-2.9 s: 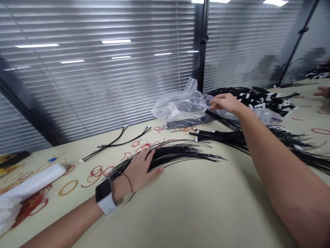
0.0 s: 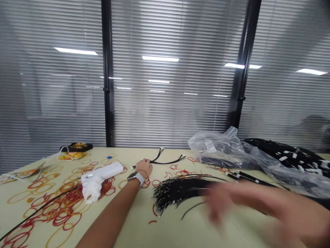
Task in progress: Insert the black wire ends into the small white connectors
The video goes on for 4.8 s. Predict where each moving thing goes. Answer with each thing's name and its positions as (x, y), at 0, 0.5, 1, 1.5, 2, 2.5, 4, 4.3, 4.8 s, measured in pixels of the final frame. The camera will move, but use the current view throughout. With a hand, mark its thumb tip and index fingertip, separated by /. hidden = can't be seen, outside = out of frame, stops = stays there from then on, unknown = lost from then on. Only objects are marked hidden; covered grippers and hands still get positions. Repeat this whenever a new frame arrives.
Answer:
black wire harness with white connectors: (153, 161) (154, 162) (154, 158) (164, 116) (202, 211) (187, 182) (193, 183) (194, 186) (197, 183)
left hand: (152, 166)/(149, 162) (152, 164)/(150, 161) (154, 159)/(152, 158) (154, 129)/(158, 131) (176, 190)/(177, 186) (158, 194)/(163, 185) (157, 190)/(159, 190) (160, 198)/(161, 196) (163, 193)/(162, 190)

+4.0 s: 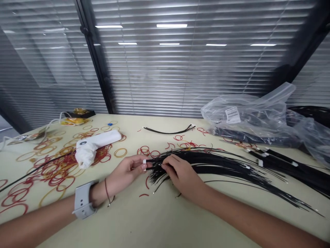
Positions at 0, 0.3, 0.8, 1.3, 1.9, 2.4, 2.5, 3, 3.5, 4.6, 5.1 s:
black wire harness with white connectors: (196, 158) (198, 161) (203, 160) (203, 161) (202, 160) (202, 160) (203, 161) stops
left hand: (150, 163)/(153, 162) (153, 172)/(155, 169) (156, 168)/(156, 164) (156, 169)/(157, 165) (158, 172)/(161, 168) (156, 173)/(159, 170) (157, 173)/(159, 170) (157, 180)/(160, 174) (156, 173)/(159, 168) (156, 174)/(158, 169) (157, 180)/(160, 173)
right hand: (165, 164)/(165, 170) (165, 168)/(163, 172) (165, 169)/(164, 170) (167, 170)/(164, 173) (167, 173)/(165, 175) (169, 173)/(166, 177) (169, 174)/(165, 177) (168, 176)/(164, 180) (172, 169)/(165, 170) (166, 176)/(164, 180) (166, 177)/(165, 181)

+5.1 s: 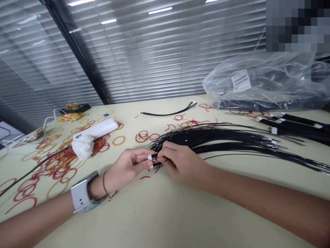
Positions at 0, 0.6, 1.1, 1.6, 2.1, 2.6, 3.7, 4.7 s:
black wire harness with white connectors: (206, 137) (207, 137) (207, 137) (208, 137) (209, 137) (210, 137) (208, 137) (196, 135)
left hand: (155, 163)/(158, 156) (155, 163)/(160, 157) (156, 164)/(161, 158) (156, 159)/(161, 150) (156, 161)/(162, 157) (158, 163)/(163, 161) (154, 157)/(160, 154) (144, 143)/(147, 138)
right hand: (165, 159)/(164, 163) (165, 160)/(164, 165) (166, 161)/(165, 166) (165, 157)/(160, 159) (168, 155)/(155, 154) (166, 159)/(159, 162) (165, 156)/(156, 149) (152, 172)/(150, 165)

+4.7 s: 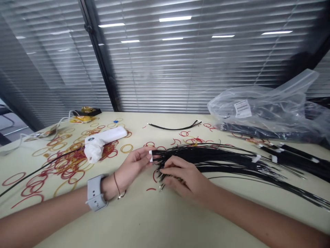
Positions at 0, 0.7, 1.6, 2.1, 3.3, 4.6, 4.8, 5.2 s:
black wire harness with white connectors: (204, 153) (204, 151) (211, 156) (214, 154) (213, 157) (212, 156) stops
left hand: (155, 154)/(158, 149) (157, 156)/(159, 153) (160, 162)/(162, 159) (162, 165)/(164, 162) (163, 164)/(164, 162) (162, 162)/(163, 158) stops
right hand: (162, 183)/(159, 176) (188, 169)/(178, 173) (171, 166)/(169, 170) (170, 168)/(168, 173) (173, 168)/(166, 166) (177, 173)/(176, 180) (181, 173)/(177, 179) (172, 165)/(170, 168)

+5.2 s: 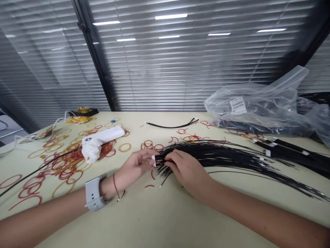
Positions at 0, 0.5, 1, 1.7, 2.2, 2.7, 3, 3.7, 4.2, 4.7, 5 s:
black wire harness with white connectors: (206, 152) (208, 152) (207, 150) (209, 151) (210, 152) (210, 152) (210, 153) (210, 154) (211, 153) (212, 155) (211, 151)
left hand: (159, 160)/(160, 156) (160, 161)/(160, 157) (160, 159)/(160, 157) (162, 161)/(162, 157) (162, 162)/(163, 158) (162, 163)/(163, 159) stops
right hand: (169, 162)/(168, 165) (171, 161)/(170, 165) (170, 160)/(169, 166) (170, 161)/(170, 166) (170, 161)/(170, 167) stops

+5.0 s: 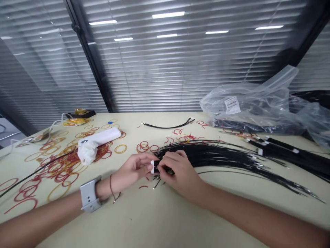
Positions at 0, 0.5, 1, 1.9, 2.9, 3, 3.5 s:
right hand: (163, 166)/(164, 171) (162, 164)/(163, 170) (162, 163)/(160, 169) (161, 168)/(160, 174) (184, 168)/(176, 176) (184, 170)/(174, 176) (180, 166)/(178, 173)

